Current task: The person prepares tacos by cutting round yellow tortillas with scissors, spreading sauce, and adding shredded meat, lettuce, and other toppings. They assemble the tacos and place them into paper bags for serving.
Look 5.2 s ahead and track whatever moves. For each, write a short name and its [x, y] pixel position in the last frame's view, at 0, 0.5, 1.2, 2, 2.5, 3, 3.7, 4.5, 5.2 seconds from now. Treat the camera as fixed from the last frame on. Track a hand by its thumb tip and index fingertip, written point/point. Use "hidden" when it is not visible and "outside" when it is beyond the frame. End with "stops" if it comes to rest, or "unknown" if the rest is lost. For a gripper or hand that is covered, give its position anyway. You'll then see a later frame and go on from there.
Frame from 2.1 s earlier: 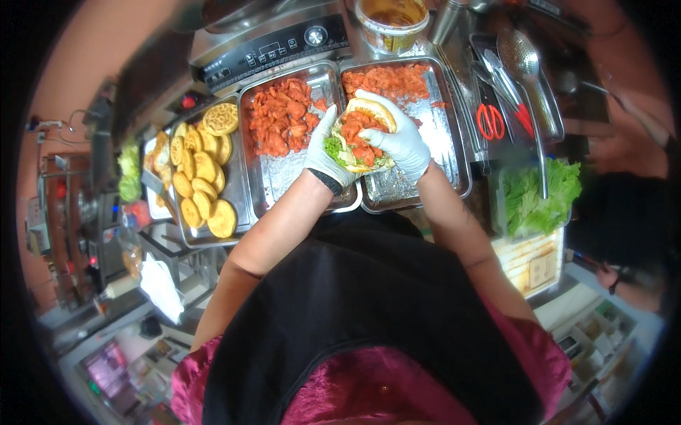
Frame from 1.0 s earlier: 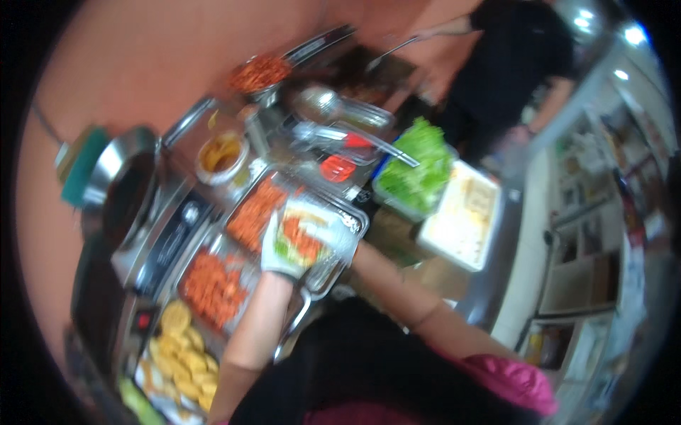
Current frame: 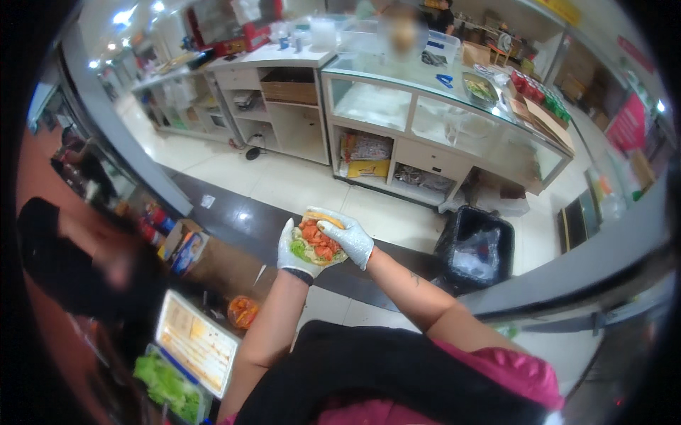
flatbread taco filled with red meat and lettuce: [317, 239] [382, 104] [404, 5] [403, 29] [403, 30] [400, 36] hidden hidden hidden
left hand: [290, 222]/[319, 215] [368, 93]/[384, 95] outside [391, 10]/[395, 23] [394, 8]/[393, 21] [381, 20]/[384, 27] [344, 232]/[332, 229] [394, 400]/[375, 408] outside
right hand: [318, 229]/[309, 215] [388, 92]/[385, 87] [413, 2]/[408, 3] [406, 23]/[402, 26] [407, 33]/[401, 28] [399, 29]/[397, 32] [376, 31]/[372, 31] [206, 122]/[204, 116] outside

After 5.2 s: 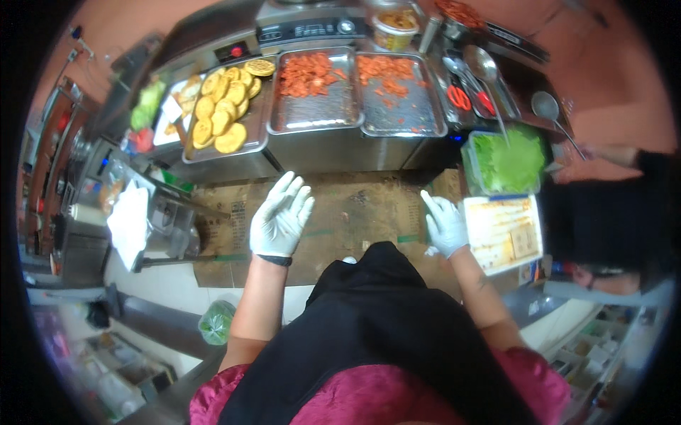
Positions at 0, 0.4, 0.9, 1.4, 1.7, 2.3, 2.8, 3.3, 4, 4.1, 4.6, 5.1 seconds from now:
round yellow flatbread: [230, 138] [230, 138] [237, 137] [225, 97] [218, 73] [223, 61] [250, 62] [251, 61] [261, 65] [261, 61] [253, 64] [294, 39]
left hand: [278, 197]/[289, 175] [213, 166]/[222, 154] [207, 141]/[216, 145] [212, 102]/[232, 107] [223, 72]/[233, 72] [242, 75]/[236, 55] [260, 80]/[265, 79] [265, 70]/[265, 73] [263, 74]/[264, 75] [257, 71]/[262, 73] [259, 52]/[281, 56] [292, 32]/[306, 41]
right hand: [434, 217]/[429, 192] [366, 102]/[358, 87] [245, 134]/[254, 134] [235, 108]/[243, 106] [229, 90]/[238, 79] [238, 80]/[243, 70] [264, 77]/[267, 65] [267, 74]/[269, 67] [277, 71]/[283, 67] [278, 67]/[282, 65] [269, 72]/[270, 59] [281, 61]/[295, 50]

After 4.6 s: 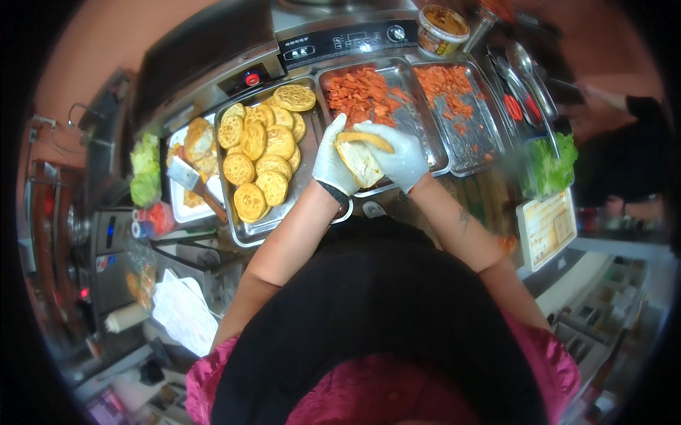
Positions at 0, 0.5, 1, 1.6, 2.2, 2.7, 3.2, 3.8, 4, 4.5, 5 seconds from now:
round yellow flatbread: [362, 156] [398, 112] [414, 81] [412, 88] [407, 70] [406, 48] [416, 69] [417, 78] [410, 77] [410, 79] [402, 77]
yellow-handled sauce brush: hidden hidden [466, 16] [443, 7] [461, 20] [474, 26] [470, 66] [467, 61] [466, 64] [458, 60] [462, 17]
left hand: [337, 116]/[373, 119] [375, 78]/[394, 89] [384, 62]/[414, 65] [381, 67]/[405, 70] [376, 54]/[402, 55] [378, 45]/[403, 35] [384, 49]/[415, 45] [392, 62]/[413, 55] [387, 65]/[408, 54] [382, 69]/[405, 56] [374, 63]/[401, 56]
right hand: [367, 150]/[360, 128] [385, 135]/[387, 107] [473, 33]/[467, 25] [438, 6]/[435, 8] [466, 11]/[460, 14] [503, 32]/[489, 28] [484, 82]/[475, 67] [471, 71]/[465, 58] [474, 73]/[467, 61] [469, 69]/[463, 58] [456, 18]/[453, 14]

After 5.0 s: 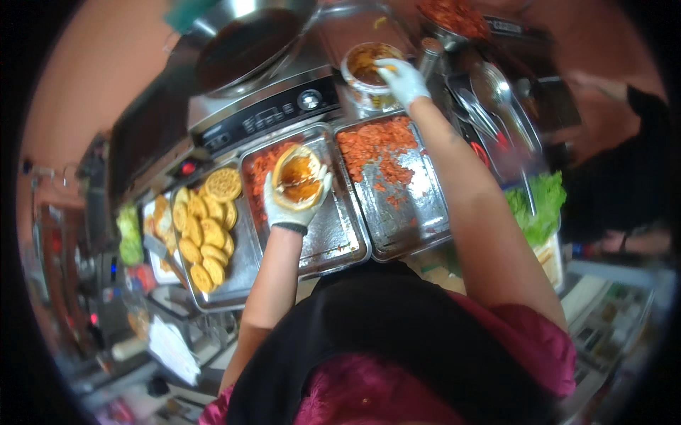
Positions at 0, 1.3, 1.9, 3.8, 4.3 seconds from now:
round yellow flatbread: [299, 177] [326, 158] [328, 159] [495, 348] [500, 407]
yellow-handled sauce brush: [387, 69] [393, 49] [393, 49] hidden hidden
green lettuce leaf: hidden [532, 199] [531, 206] [500, 348] [496, 414]
left hand: [267, 170]/[298, 151] [314, 134]/[336, 136] [315, 134]/[340, 136] [517, 330]/[518, 343] [517, 396]/[506, 411]
right hand: [379, 72]/[377, 66] [523, 202]/[528, 203] [534, 207]/[529, 210] [494, 359]/[492, 353] outside

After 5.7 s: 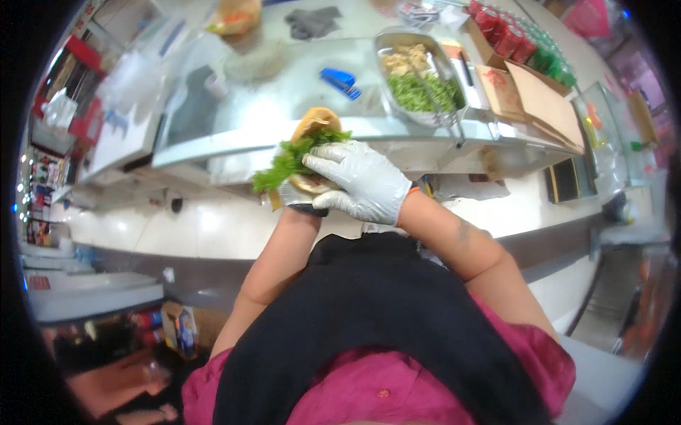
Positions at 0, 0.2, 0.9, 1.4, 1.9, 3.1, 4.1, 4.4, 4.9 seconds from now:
round yellow flatbread: [316, 149] [315, 110] [312, 61] [309, 63] [313, 60] [383, 35] [345, 36] [326, 41] [331, 40]
green lettuce leaf: [296, 159] [300, 115] [302, 61] [299, 62] [303, 59] [353, 26] [309, 41] [290, 46] [295, 45]
long metal tongs: [436, 98] [436, 98] [437, 70] [439, 53] [438, 65] [431, 47] [440, 75] [431, 64] [432, 64]
bunch of pale tofu skin strips: [404, 61] [404, 61] [404, 61] [404, 61] [404, 61] [392, 16] [353, 59] [337, 63] [343, 62]
left hand: [282, 139]/[311, 118] [285, 98]/[310, 81] [287, 50]/[314, 36] [286, 50]/[312, 41] [290, 47]/[321, 37] [366, 10]/[387, 1] [323, 24]/[345, 19] [301, 32]/[327, 23] [305, 31]/[332, 21]
right hand: [318, 196]/[317, 158] [417, 104]/[431, 72] [468, 92]/[476, 79] [457, 72]/[463, 55] [450, 83]/[463, 72] [458, 85]/[466, 52] [460, 96]/[467, 82] [444, 78]/[456, 66] [446, 87]/[454, 72]

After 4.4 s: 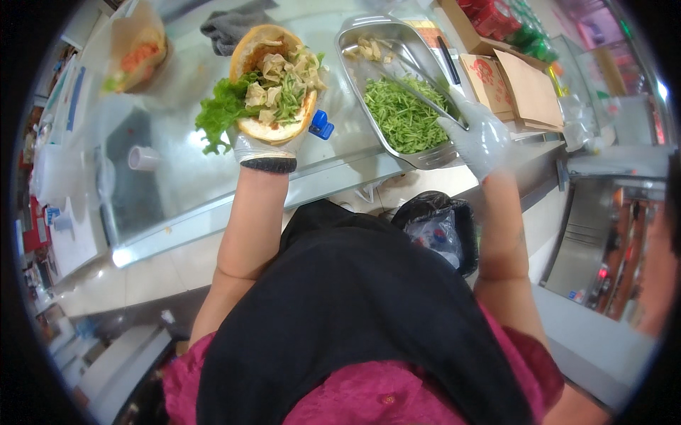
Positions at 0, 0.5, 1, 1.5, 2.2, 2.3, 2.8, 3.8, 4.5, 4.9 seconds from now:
round yellow flatbread: [273, 85] [280, 83] [319, 66] [297, 75] [288, 82] [289, 80] [287, 79] [312, 82] [305, 79] [297, 79]
green lettuce leaf: [225, 109] [232, 107] [267, 83] [247, 97] [237, 107] [238, 105] [238, 104] [257, 102] [252, 99] [243, 101]
long metal tongs: [421, 90] [422, 89] [411, 119] [431, 82] [426, 109] [422, 107] [441, 90] [406, 138] [430, 129] [433, 140]
bunch of pale tofu skin strips: [282, 83] [290, 81] [324, 72] [306, 77] [290, 84] [291, 83] [288, 82] [320, 85] [308, 83] [302, 81]
left hand: [232, 81]/[267, 54] [239, 78]/[274, 51] [283, 56]/[312, 32] [257, 67]/[285, 43] [248, 75]/[279, 52] [250, 73]/[281, 50] [250, 70]/[280, 48] [269, 73]/[301, 49] [268, 68]/[297, 49] [257, 70]/[291, 48]
right hand: [445, 117]/[454, 91] [446, 125]/[452, 100] [457, 176]/[471, 132] [460, 133]/[470, 102] [459, 145]/[459, 116] [452, 139]/[451, 111] [466, 121]/[471, 99] [465, 191]/[470, 147] [465, 166]/[467, 134] [460, 176]/[464, 146]

